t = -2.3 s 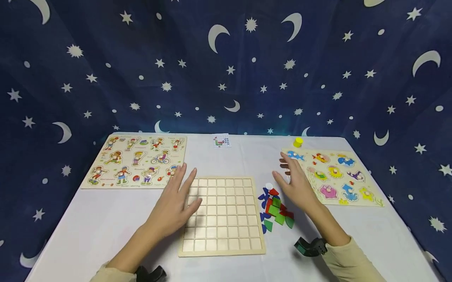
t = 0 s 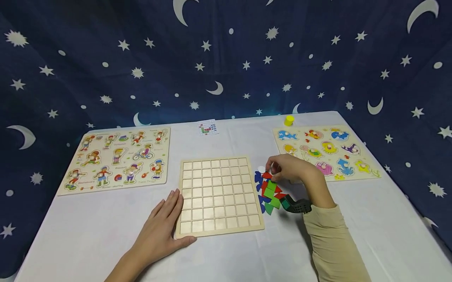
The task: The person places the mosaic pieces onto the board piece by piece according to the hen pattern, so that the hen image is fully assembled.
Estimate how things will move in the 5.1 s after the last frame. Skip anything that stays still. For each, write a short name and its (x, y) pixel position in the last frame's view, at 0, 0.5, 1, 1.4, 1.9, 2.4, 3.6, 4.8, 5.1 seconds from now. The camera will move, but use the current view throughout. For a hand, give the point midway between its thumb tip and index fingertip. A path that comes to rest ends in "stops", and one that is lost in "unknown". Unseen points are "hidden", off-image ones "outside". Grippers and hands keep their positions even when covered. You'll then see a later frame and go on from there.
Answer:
red triangle piece: (278, 190) hidden hidden hidden (221, 168) (189, 181) stops
left hand: (189, 218) (188, 218) (189, 218) (188, 219) (188, 218) (186, 220) (186, 220) (188, 203) (186, 174)
right hand: (270, 176) (276, 188) (278, 187) (278, 184) (222, 170) (187, 183) (188, 186) (269, 175) (270, 176)

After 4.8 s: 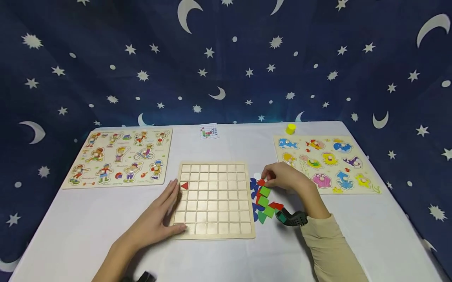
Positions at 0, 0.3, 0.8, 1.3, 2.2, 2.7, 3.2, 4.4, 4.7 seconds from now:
red quarter-circle piece: (261, 183) (261, 183) (262, 183) (263, 182) (259, 166) (237, 168) (231, 171) (211, 174) (199, 173)
left hand: (182, 206) (183, 177) (184, 175) stops
right hand: (265, 183) (266, 184) (265, 185) (265, 185) (257, 170) (235, 167) (231, 171) (212, 175) (202, 173)

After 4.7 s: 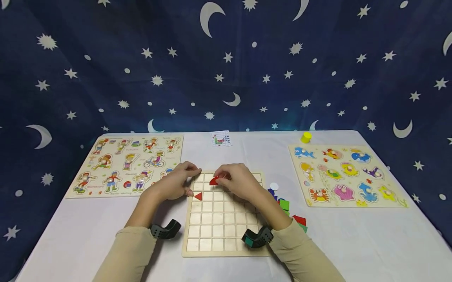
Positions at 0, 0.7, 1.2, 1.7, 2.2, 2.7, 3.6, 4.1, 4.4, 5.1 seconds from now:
white round eye piece: (274, 186) (274, 186) (274, 186) (274, 186) (274, 186) (274, 186) (272, 180) (267, 172) (266, 171) (255, 166)
right hand: (217, 181) (212, 184) (210, 185) (210, 185) (236, 175) (274, 187) (272, 183) (266, 173) (263, 173) (253, 166)

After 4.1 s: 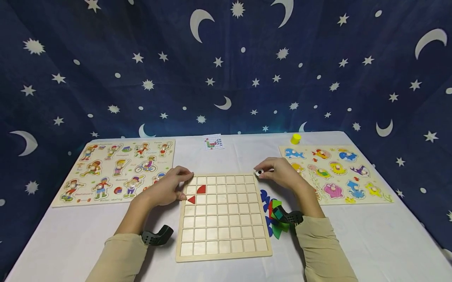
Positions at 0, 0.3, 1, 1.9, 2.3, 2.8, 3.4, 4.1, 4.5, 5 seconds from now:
white round eye piece: (259, 172) (258, 172) (248, 167) (227, 179) (227, 177) (226, 179) (216, 184) (206, 194) (204, 196) (203, 198)
right hand: (258, 174) (255, 174) (245, 168) (224, 181) (223, 180) (222, 182) (216, 185) (206, 198) stops

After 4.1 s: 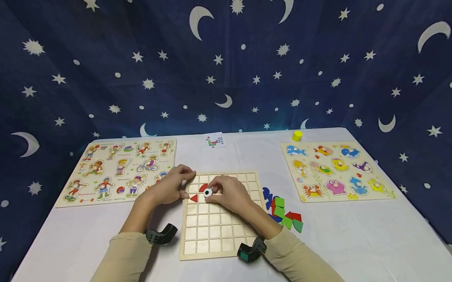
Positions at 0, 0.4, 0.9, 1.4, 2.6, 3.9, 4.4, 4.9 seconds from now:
wooden grid mosaic board: (225, 213) (225, 213) (225, 213) (225, 213) (225, 213) (225, 213) (228, 202) (228, 198)
right hand: (208, 196) (206, 198) (207, 198) (206, 198) (205, 198) (255, 181) (256, 171) (260, 170)

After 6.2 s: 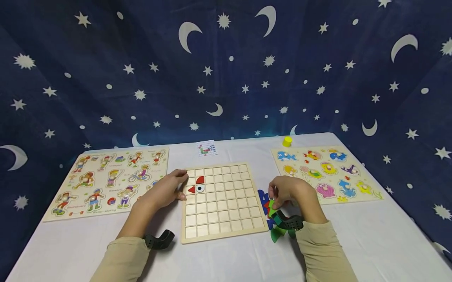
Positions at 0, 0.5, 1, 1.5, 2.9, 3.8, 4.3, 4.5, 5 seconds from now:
green square piece: (272, 204) (272, 201) (260, 182) (218, 186) (201, 199) stops
right hand: (275, 205) (273, 203) (261, 185) (220, 187) (202, 197) stops

